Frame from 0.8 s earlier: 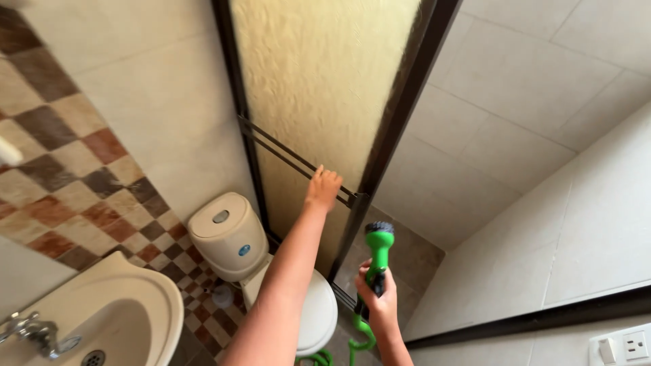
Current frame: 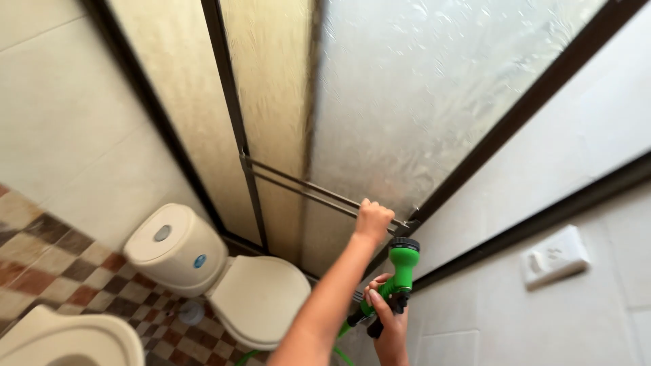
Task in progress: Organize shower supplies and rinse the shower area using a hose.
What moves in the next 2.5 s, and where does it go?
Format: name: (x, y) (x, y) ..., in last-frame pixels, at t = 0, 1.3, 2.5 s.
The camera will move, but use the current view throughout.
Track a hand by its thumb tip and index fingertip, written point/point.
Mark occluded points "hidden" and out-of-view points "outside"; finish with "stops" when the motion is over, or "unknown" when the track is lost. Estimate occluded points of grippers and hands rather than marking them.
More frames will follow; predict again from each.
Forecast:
green hose with spray nozzle: (402, 274) (404, 270) (309, 258)
frosted sliding shower door: (366, 137) (387, 143) (390, 122)
left hand: (381, 217)/(384, 221) (402, 228)/(399, 232) (300, 295)/(304, 283)
right hand: (375, 294)/(381, 279) (380, 291)/(384, 278) (293, 293)/(292, 273)

